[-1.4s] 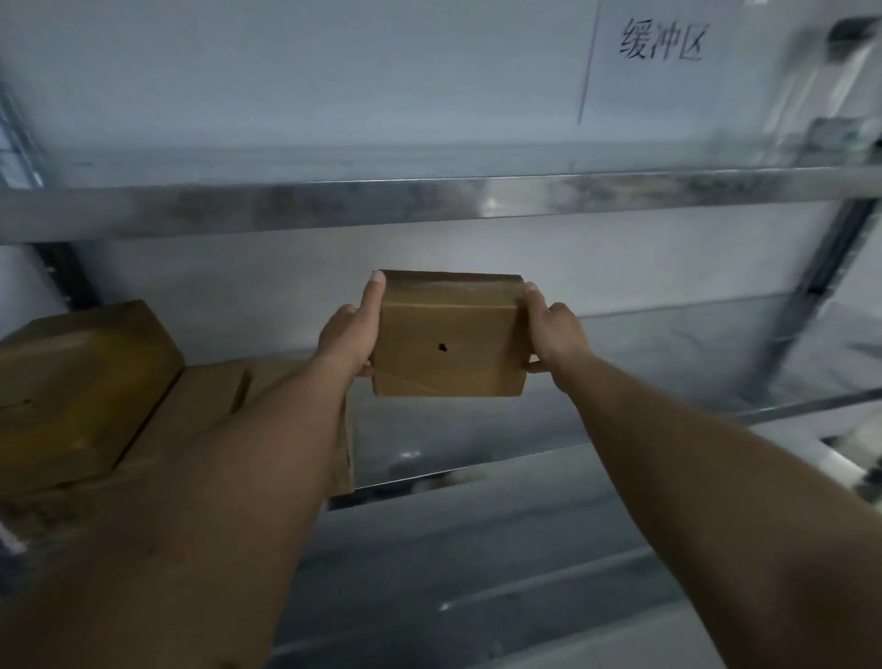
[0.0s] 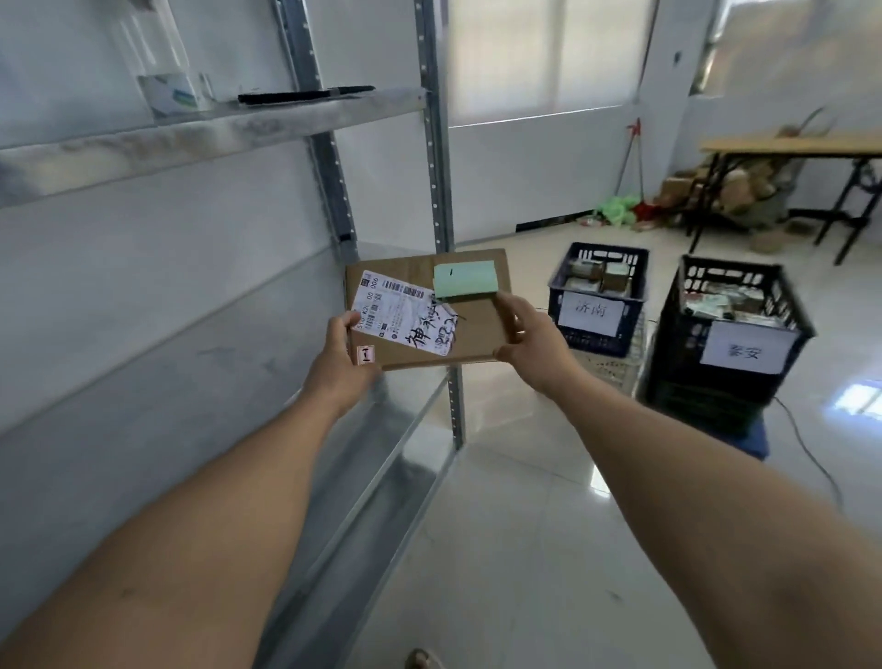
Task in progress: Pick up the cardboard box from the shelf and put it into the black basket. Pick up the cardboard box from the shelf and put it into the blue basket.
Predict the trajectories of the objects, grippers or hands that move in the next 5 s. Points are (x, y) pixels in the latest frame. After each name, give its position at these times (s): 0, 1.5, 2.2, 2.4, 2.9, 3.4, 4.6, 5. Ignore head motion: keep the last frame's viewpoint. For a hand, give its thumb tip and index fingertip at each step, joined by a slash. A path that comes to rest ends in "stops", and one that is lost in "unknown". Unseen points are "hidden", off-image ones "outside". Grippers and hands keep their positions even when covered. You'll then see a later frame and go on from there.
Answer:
flat cardboard box with slanted label and green note: (430, 309) (649, 222) (745, 199) (746, 212) (726, 281) (712, 294) (718, 266) (722, 269)
left hand: (378, 362)/(360, 316) (620, 217)/(619, 194) (710, 194)/(711, 175) (712, 201)/(714, 185) (709, 254)/(707, 243) (706, 270)/(701, 261) (718, 240)/(707, 232) (698, 225)/(683, 215)
right hand: (496, 356)/(491, 297) (685, 222)/(691, 206) (772, 198)/(782, 182) (771, 206)/(781, 192) (761, 262)/(765, 254) (753, 277)/(753, 270) (745, 244)/(737, 239) (713, 222)/(706, 219)

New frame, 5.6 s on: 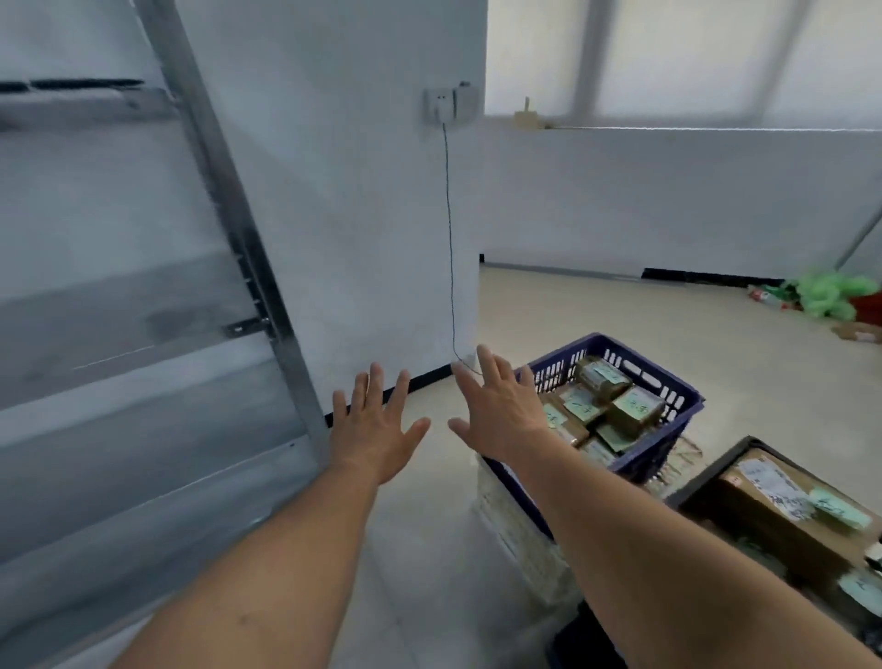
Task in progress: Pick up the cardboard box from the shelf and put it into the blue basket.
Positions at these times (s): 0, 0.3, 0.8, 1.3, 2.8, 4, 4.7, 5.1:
left hand: (426, 413)/(402, 364) (243, 444)/(206, 396) outside outside outside outside outside outside
right hand: (447, 415)/(454, 354) (287, 445)/(275, 374) outside outside outside outside outside outside

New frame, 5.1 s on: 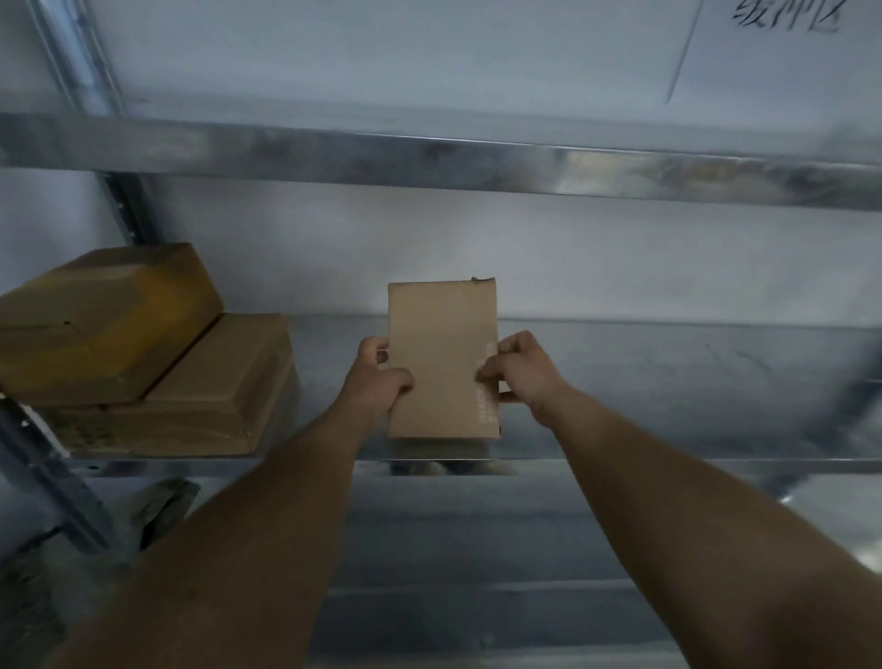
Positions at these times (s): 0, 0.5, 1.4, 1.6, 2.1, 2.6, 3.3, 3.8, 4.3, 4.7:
cardboard box with black lettering and green note: (442, 360) (554, 367) (670, 362) (737, 374) outside outside outside outside outside outside
left hand: (411, 378)/(396, 345) (521, 315)/(508, 334) (664, 422)/(654, 355) (745, 449)/(734, 362) outside outside outside outside outside outside
right hand: (481, 372)/(496, 354) (632, 317)/(616, 352) (751, 440)/(732, 379) (832, 463)/(819, 386) outside outside outside outside outside outside

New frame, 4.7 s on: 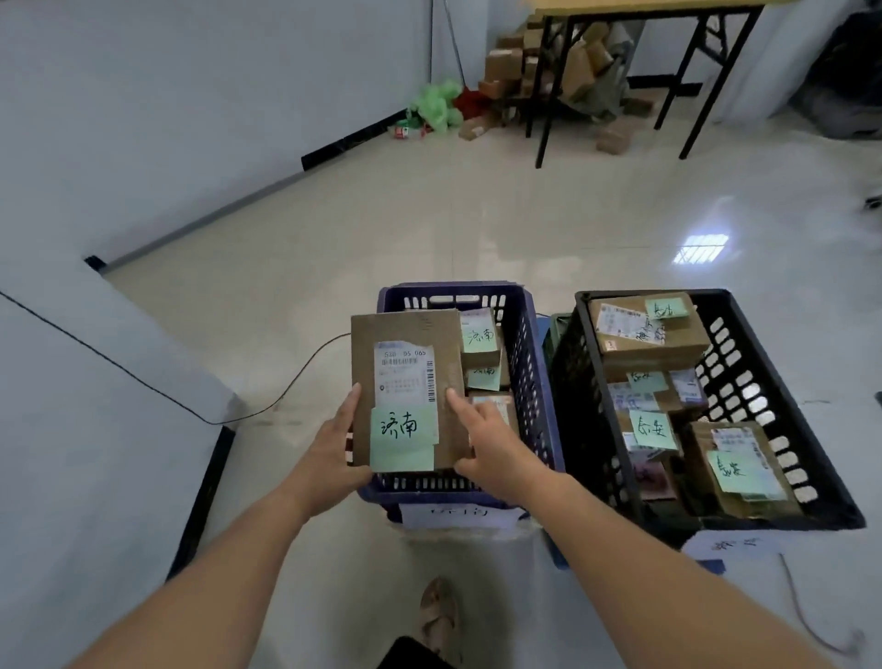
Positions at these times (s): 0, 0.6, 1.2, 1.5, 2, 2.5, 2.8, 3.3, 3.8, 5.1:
cardboard box with black lettering and green note: (408, 390) (475, 440) (482, 407) (483, 407) (486, 386) (489, 379) (489, 379) hidden hidden hidden
left hand: (383, 470)/(359, 381) (444, 477)/(432, 406) (467, 434)/(454, 382) (469, 430)/(455, 378) (450, 405)/(424, 360) (316, 478)/(258, 453) outside unknown
right hand: (455, 461)/(448, 384) (511, 473)/(504, 413) (525, 425)/(514, 383) (522, 426)/(517, 387) (505, 390)/(488, 368) (366, 438)/(341, 410) outside/(197, 663) unknown

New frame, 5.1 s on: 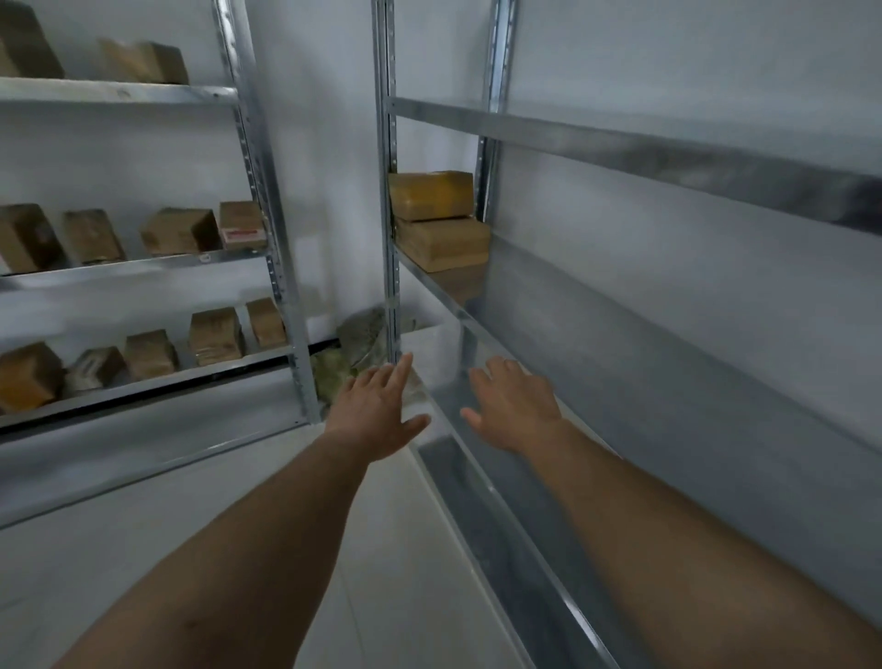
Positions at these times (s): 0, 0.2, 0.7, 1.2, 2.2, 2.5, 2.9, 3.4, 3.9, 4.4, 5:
cardboard box with yellow tape: (431, 194) (431, 194) (431, 194) (431, 194) (427, 196) (435, 199) (463, 188) (509, 227) (538, 312) (558, 493) outside
left hand: (433, 409)/(408, 340) (382, 380)/(364, 321) (356, 318)/(346, 273) (374, 250)/(373, 218) (403, 170)/(408, 164) (412, 175)/(414, 173) (422, 186)/(438, 167) (449, 239)/(480, 198) (484, 288)/(508, 277) (599, 354)/(596, 408) outside
right hand: (461, 404)/(474, 372) (414, 380)/(427, 357) (383, 311)/(397, 295) (401, 250)/(418, 243) (411, 177)/(434, 189) (424, 175)/(439, 188) (437, 199)/(466, 173) (463, 249)/(502, 211) (499, 296)/(534, 301) (613, 444)/(616, 521) outside

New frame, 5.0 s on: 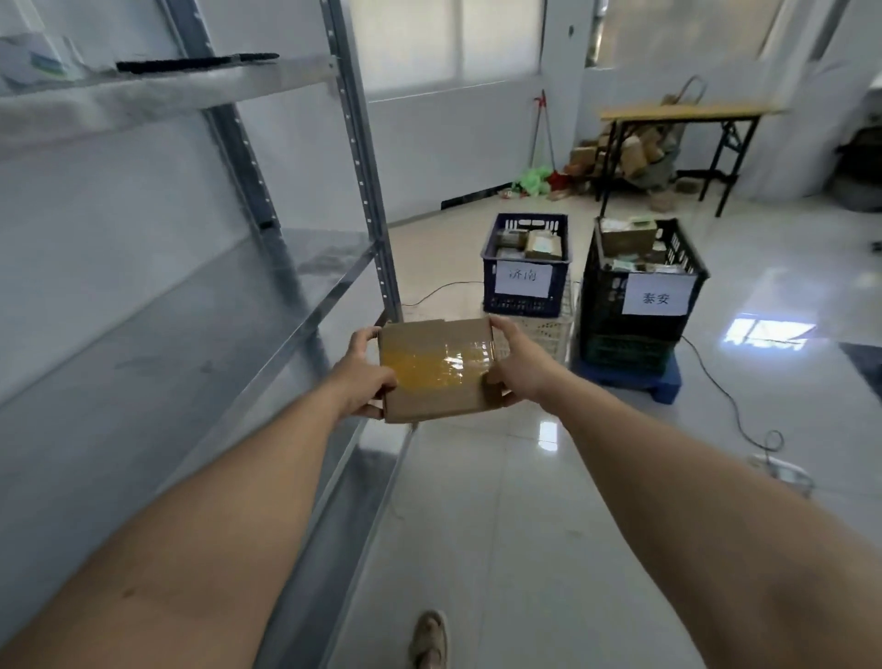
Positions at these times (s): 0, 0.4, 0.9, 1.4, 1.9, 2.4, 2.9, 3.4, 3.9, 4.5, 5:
cardboard box with yellow tape: (440, 368) (485, 273) (514, 223) (562, 185) (567, 128) (545, 130) (523, 146) (515, 197) (513, 222) (514, 209) (525, 189)
left hand: (396, 378)/(385, 332) (455, 278)/(448, 276) (491, 272)/(491, 228) (541, 225)/(538, 192) (550, 169)/(543, 133) (529, 164)/(526, 136) (510, 173)/(506, 153) (502, 219)/(497, 207) (498, 244)/(498, 234) (504, 225)/(498, 217) (487, 203)/(471, 198)
right hand: (488, 373)/(485, 317) (522, 276)/(530, 276) (545, 269)/(545, 224) (578, 227)/(581, 196) (585, 165)/(585, 133) (560, 158)/(560, 135) (537, 171)/(537, 154) (525, 223)/(524, 212) (525, 243)/(524, 236) (518, 227)/(516, 225) (500, 197)/(491, 194)

